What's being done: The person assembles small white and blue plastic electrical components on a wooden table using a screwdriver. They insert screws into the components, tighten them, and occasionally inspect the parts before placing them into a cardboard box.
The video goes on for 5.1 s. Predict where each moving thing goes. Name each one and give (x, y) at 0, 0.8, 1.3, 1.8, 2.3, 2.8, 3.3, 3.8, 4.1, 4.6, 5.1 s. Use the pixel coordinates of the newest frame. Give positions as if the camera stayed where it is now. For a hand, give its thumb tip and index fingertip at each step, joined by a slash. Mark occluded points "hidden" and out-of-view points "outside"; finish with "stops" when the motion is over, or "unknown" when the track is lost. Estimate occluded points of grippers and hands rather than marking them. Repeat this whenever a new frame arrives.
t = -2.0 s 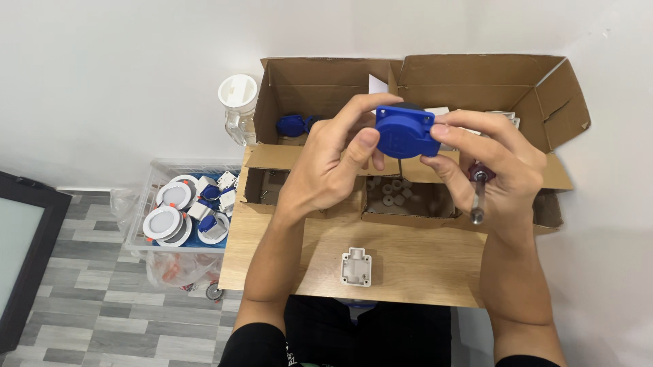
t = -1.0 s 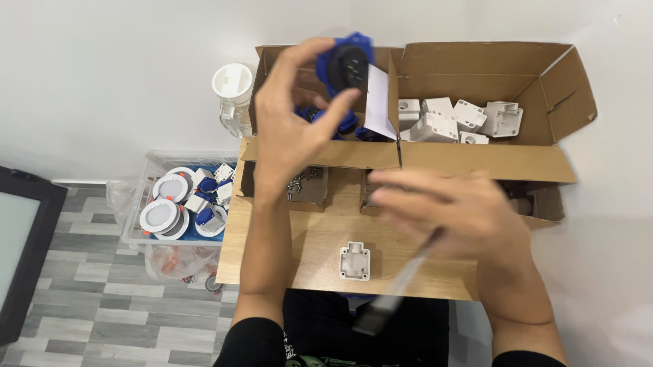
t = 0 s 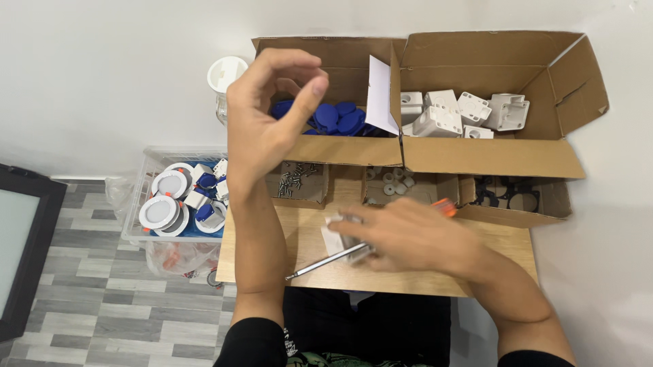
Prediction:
white plastic socket housing: (345, 238) (430, 176) (442, 181) (441, 177) (441, 171) (419, 157) (441, 163) (456, 164) (442, 160) (473, 180) (470, 174)
orange-handled screwdriver: (377, 240) (502, 211) (511, 213) (499, 202) (521, 207) (507, 211) (494, 192) (531, 209) (552, 206) (525, 206) (548, 217)
left hand: (322, 81)/(318, 69) (410, 210)/(416, 139) (427, 250)/(424, 136) (421, 205)/(420, 158) (414, 229)/(408, 194) (414, 197)/(408, 128) (425, 192)/(428, 211) (435, 220)/(437, 123) (424, 200)/(417, 156) (434, 200)/(451, 184) (446, 215)/(442, 128)
right hand: (366, 257)/(338, 230) (435, 240)/(488, 125) (433, 215)/(484, 136) (447, 241)/(488, 108) (438, 201)/(477, 135) (442, 193)/(463, 104) (469, 235)/(460, 104) (457, 197)/(486, 159) (482, 201)/(539, 109) (496, 229)/(478, 120) (473, 223)/(535, 138)

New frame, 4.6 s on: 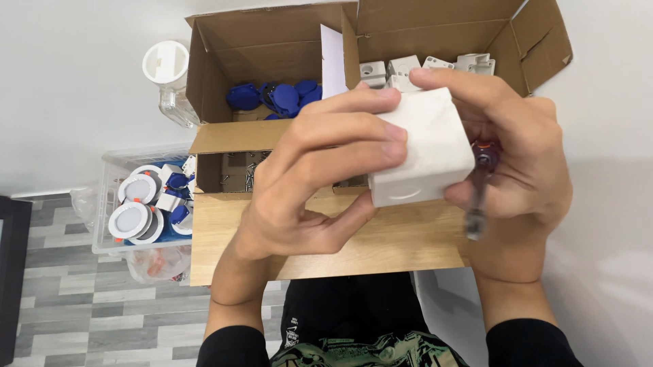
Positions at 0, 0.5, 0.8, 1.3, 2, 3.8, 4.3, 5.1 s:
white plastic socket housing: (420, 146) (423, 138) (425, 121) (413, 119) (457, 68) (445, 71) stops
orange-handled screwdriver: (483, 168) (508, 176) (504, 158) (498, 153) (475, 54) (362, 222) stops
left hand: (383, 173)/(392, 153) (397, 189)/(380, 89) (389, 164)/(394, 122) (363, 135)/(373, 173) outside/(391, 359) unknown
right hand: (452, 198)/(427, 77) (432, 192)/(484, 89) (487, 119)/(464, 48) (416, 157)/(451, 70) (440, 87)/(467, 48) (356, 232)/(347, 226) (354, 234)/(350, 225) (356, 233)/(355, 224)

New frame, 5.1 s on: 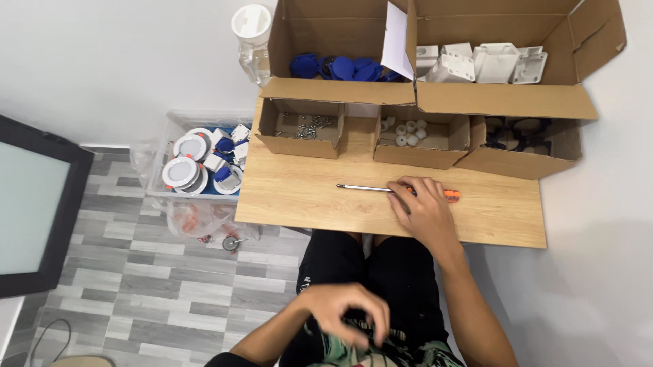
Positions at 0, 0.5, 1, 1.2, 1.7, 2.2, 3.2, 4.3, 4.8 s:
assembled white socket with blue lid: (225, 177) (225, 177) (225, 177) (226, 173) (222, 166) (218, 175) (358, 207) stops
left hand: (368, 347)/(380, 342) (290, 254)/(291, 249) (229, 182)/(218, 174) (238, 174)/(221, 170) (231, 170)/(216, 160) (236, 197)/(198, 153) (366, 207)/(375, 198) (368, 215)/(368, 187) (367, 213)/(367, 194)
right hand: (391, 194)/(391, 186) (381, 201)/(379, 188) (383, 199)/(384, 188) (383, 199)/(386, 186) (383, 197)/(388, 186) (386, 204)/(392, 186) (367, 224)/(369, 192) stops

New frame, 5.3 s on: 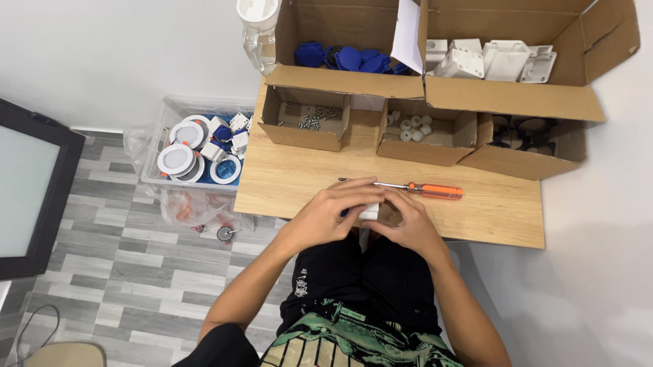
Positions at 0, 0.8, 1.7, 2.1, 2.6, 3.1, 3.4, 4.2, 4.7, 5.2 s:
assembled white socket with blue lid: (364, 211) (363, 208) (359, 206) (359, 207) (359, 206) (360, 203) (359, 202) stops
small white threaded plug: hidden hidden (317, 170) (320, 172) (320, 166) (309, 159) (307, 159) (320, 152) (313, 156) (324, 136)
left hand: (364, 208)/(384, 199) (370, 206)/(374, 198) (331, 174)/(320, 168) (331, 176)/(321, 173) (330, 168)/(321, 166) (321, 159)/(311, 161) (319, 160)/(310, 163) (323, 157)/(322, 154) (324, 157)/(314, 151) (336, 139)/(322, 142)

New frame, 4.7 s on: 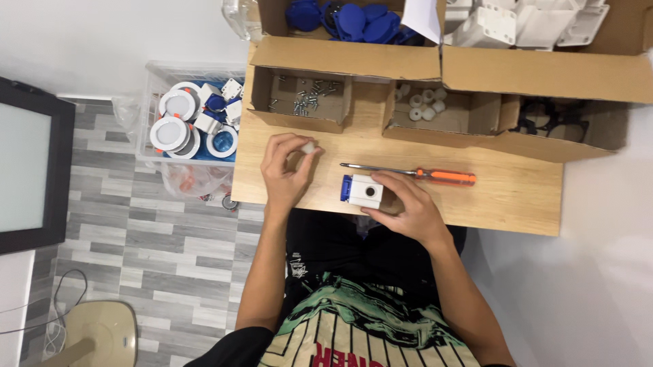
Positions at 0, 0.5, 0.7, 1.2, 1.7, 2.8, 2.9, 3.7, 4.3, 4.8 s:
orange-handled screwdriver: (410, 172) (410, 172) (410, 172) (410, 172) (410, 172) (470, 213) (467, 222) (448, 225) (443, 231) (441, 230)
assembled white socket with blue lid: (362, 191) (361, 191) (363, 189) (364, 190) (367, 191) (346, 187) (353, 185) (358, 187) stops
small white threaded plug: (308, 147) (318, 130) (368, 118) (428, 115) hidden hidden hidden hidden hidden hidden
left hand: (321, 147)/(310, 141) (333, 132)/(317, 138) (381, 126)/(370, 119) (416, 127)/(425, 130) (380, 204)/(391, 208) (351, 215)/(341, 169) (364, 210)/(353, 171) (373, 203)/(366, 178) stops
right hand: (367, 208)/(373, 177) (368, 208)/(371, 177) (368, 208)/(373, 176) (368, 208)/(373, 175) (435, 188)/(448, 167) (511, 229)/(512, 219) (513, 234)/(507, 224) (491, 231)/(490, 225) (479, 240)/(472, 230) (466, 251)/(473, 234)

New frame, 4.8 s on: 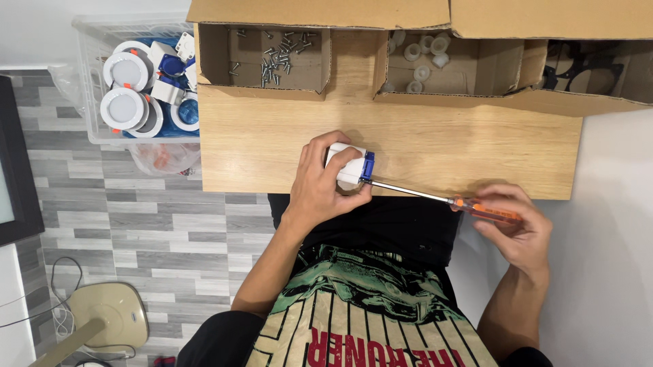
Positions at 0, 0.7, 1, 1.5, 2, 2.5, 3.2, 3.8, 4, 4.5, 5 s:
right hand: (474, 223)/(482, 205) (471, 221)/(485, 190) (480, 207)/(484, 193) (499, 199)/(484, 190) (479, 218)/(491, 198) (486, 216)/(490, 198) (488, 215)/(494, 203) (487, 211)/(487, 201) (484, 219)/(496, 210) (486, 217)/(492, 206) (496, 211)/(483, 206)

